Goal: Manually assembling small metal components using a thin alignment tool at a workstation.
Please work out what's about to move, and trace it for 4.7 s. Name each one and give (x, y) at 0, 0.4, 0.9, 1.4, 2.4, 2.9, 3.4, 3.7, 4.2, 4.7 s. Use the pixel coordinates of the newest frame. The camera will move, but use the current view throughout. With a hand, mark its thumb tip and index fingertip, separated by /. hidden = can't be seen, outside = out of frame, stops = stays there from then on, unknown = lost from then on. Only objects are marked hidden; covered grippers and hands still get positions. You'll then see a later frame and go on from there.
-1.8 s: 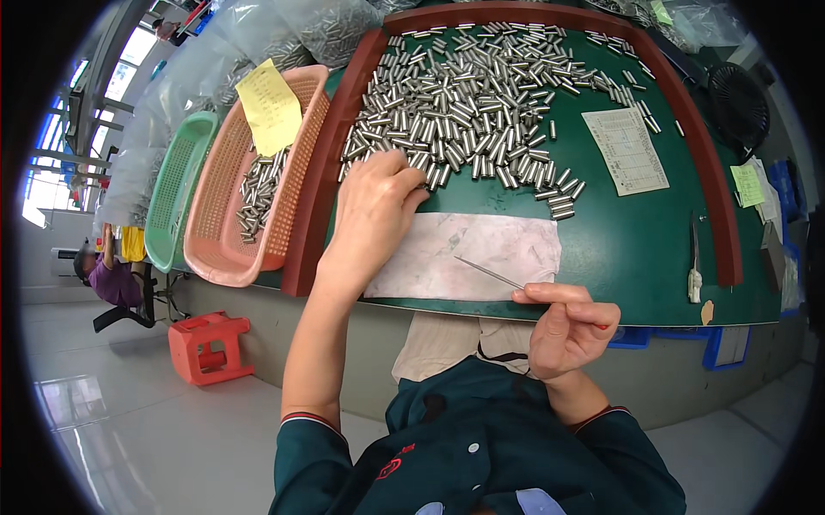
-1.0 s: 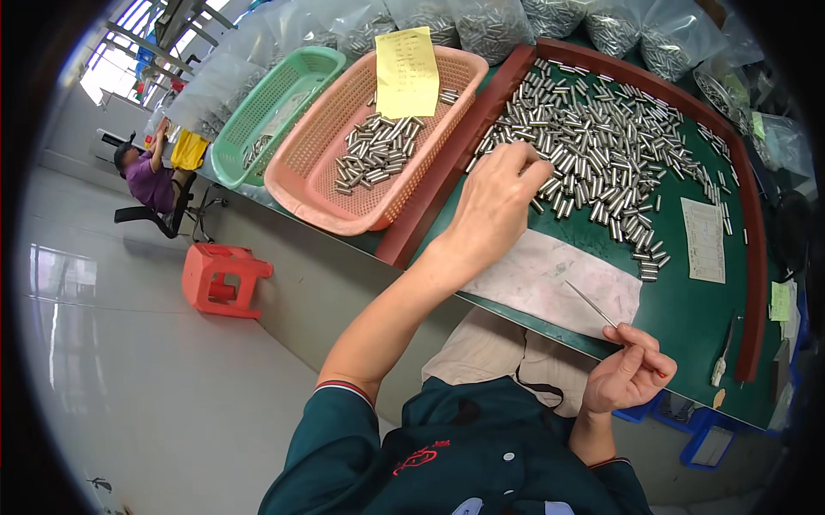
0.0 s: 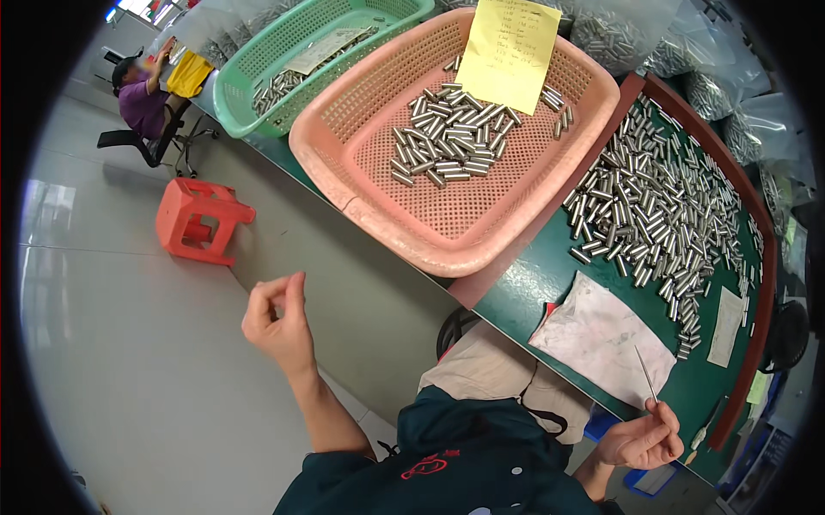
thin metal file with red handle: (651, 389) (652, 398) (640, 398) (639, 405) (507, 400) (508, 403) (492, 396) (495, 417) (505, 406) (498, 410)
small steel tube: hidden hidden hidden (629, 288) (467, 356) (469, 360) (461, 352) (445, 349) (454, 361) (458, 366)
left hand: (291, 278)/(284, 280) (367, 320)/(359, 326) (604, 284)/(615, 281) (615, 282)/(632, 280) (462, 366)/(458, 356) (465, 370)/(460, 361) (455, 361)/(451, 353) (441, 355)/(439, 347) (441, 361)/(453, 355) (447, 367)/(454, 361)
right hand: (664, 432)/(670, 431) (664, 432)/(671, 431) (654, 428)/(665, 434) (644, 431)/(659, 434) (517, 419)/(529, 423) (515, 421)/(529, 424) (482, 424)/(499, 415) (500, 438)/(510, 436) (508, 424)/(520, 421) (496, 431)/(512, 426)

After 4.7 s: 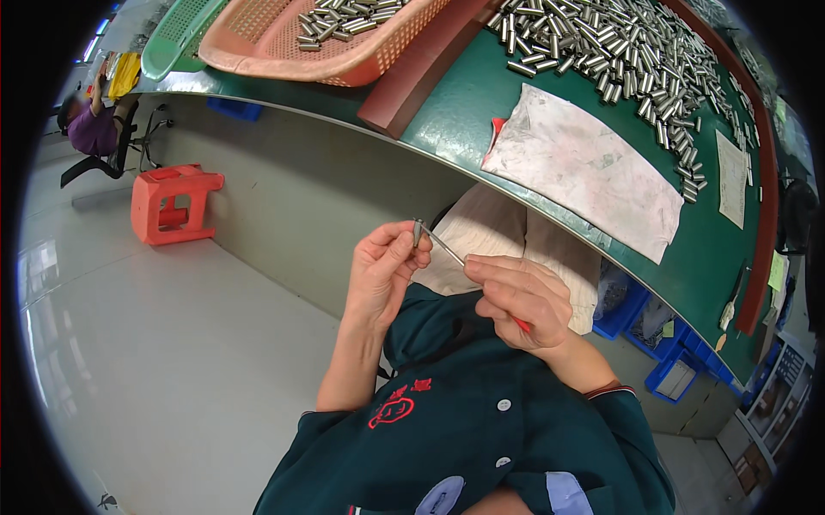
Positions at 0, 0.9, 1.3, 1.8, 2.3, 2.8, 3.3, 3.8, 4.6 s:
thin metal file with red handle: (465, 265) (477, 266) (466, 268) (461, 278) (468, 269) (464, 276) (480, 266) (479, 259) (519, 257)
small steel tube: (416, 232) (409, 232) (417, 232) (398, 223) (406, 232) (409, 231) (376, 225) (390, 228) (414, 242)
left hand: (403, 235)/(411, 227) (412, 240)/(399, 229) (416, 241)/(406, 234) (397, 231)/(388, 224) (391, 235)/(400, 227) (400, 238)/(402, 230) (363, 230)/(376, 223) (378, 235)/(386, 227) (411, 249)/(408, 237)
right hand: (471, 297)/(487, 282) (506, 298)/(510, 288) (471, 292)/(477, 287) (480, 309)/(483, 303) (486, 292)/(491, 287) (479, 294)/(486, 286) (503, 292)/(515, 282) (524, 292)/(522, 275) (567, 295)/(572, 277)

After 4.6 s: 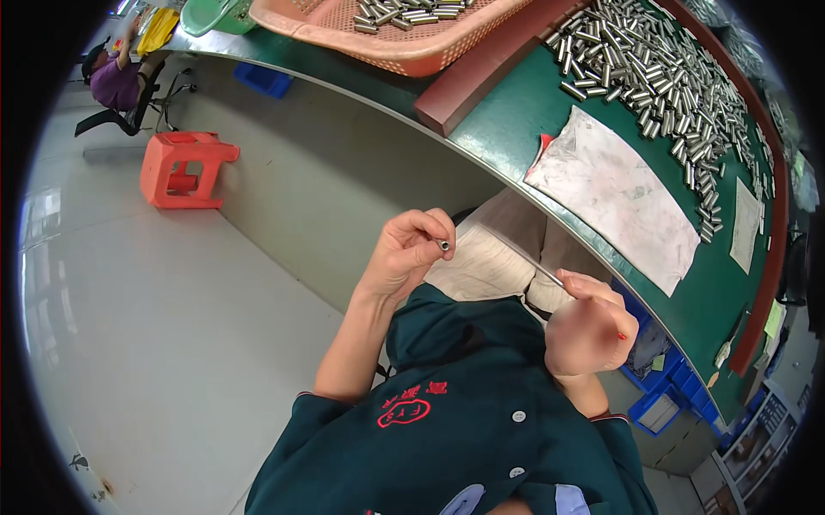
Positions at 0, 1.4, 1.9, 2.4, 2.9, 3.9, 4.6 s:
thin metal file with red handle: (548, 274) (522, 275) (524, 275) (535, 262) (534, 264) (679, 280) (704, 293)
small steel tube: (442, 245) (447, 236) (442, 228) (441, 219) (440, 224) (443, 213) (500, 203)
left hand: (438, 251)/(437, 238) (441, 241)/(442, 229) (429, 230)/(433, 225) (429, 216)/(444, 211) (426, 210)/(437, 210) (427, 205)/(436, 210) (489, 185)/(483, 197)
right hand: (589, 317)/(595, 300) (558, 298)/(564, 293) (546, 309)/(557, 300) (567, 296)/(572, 285) (569, 294)/(572, 287) (701, 337)/(708, 319) (716, 339)/(721, 326)

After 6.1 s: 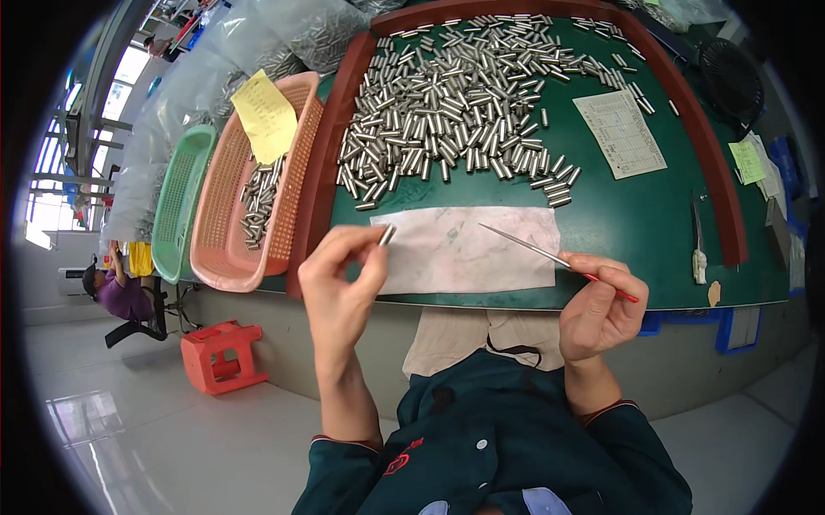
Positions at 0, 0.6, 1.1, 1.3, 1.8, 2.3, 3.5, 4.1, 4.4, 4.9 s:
thin metal file with red handle: (561, 261) (376, 356) (376, 355) (378, 362) (375, 359) (376, 360) (377, 361) (378, 360) (375, 358) (366, 360)
small steel tube: (387, 236) (355, 337) (361, 339) (359, 342) (355, 338) (346, 333) (359, 337) (346, 340) (359, 344) (367, 342)
left hand: (377, 251)/(377, 235) (348, 343)/(356, 338) (354, 345)/(358, 340) (356, 349)/(355, 344) (348, 346)/(350, 339) (339, 341)/(343, 335) (361, 345)/(353, 345) (341, 346)/(334, 340) (358, 352)/(350, 345) (369, 353)/(360, 345)
right hand: (601, 279)/(603, 269) (399, 363)/(391, 361) (394, 363)/(390, 361) (391, 373)/(385, 366) (395, 375)/(380, 373) (403, 370)/(394, 371) (392, 381)/(380, 371) (403, 388)/(403, 379) (401, 374)/(397, 371) (391, 382)/(381, 371)

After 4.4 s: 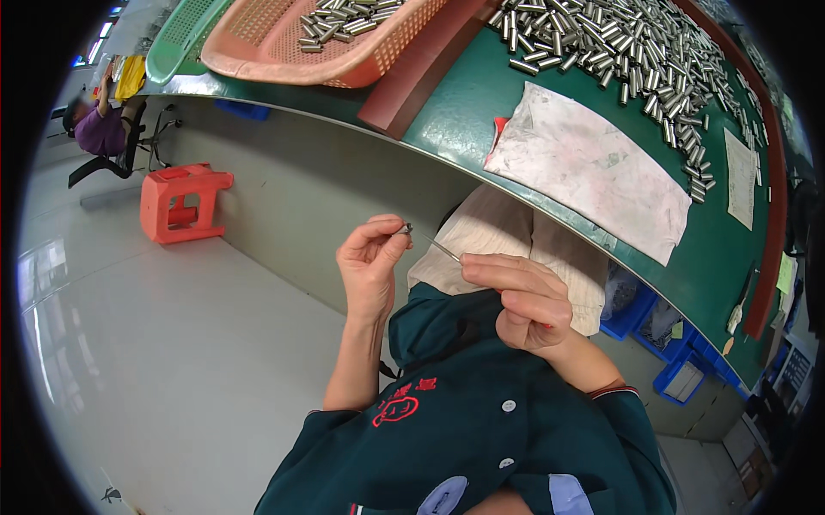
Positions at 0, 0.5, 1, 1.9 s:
right hand: (489, 296)/(501, 292) (480, 304)/(480, 285) (462, 318)/(471, 294) (499, 302)/(501, 294)

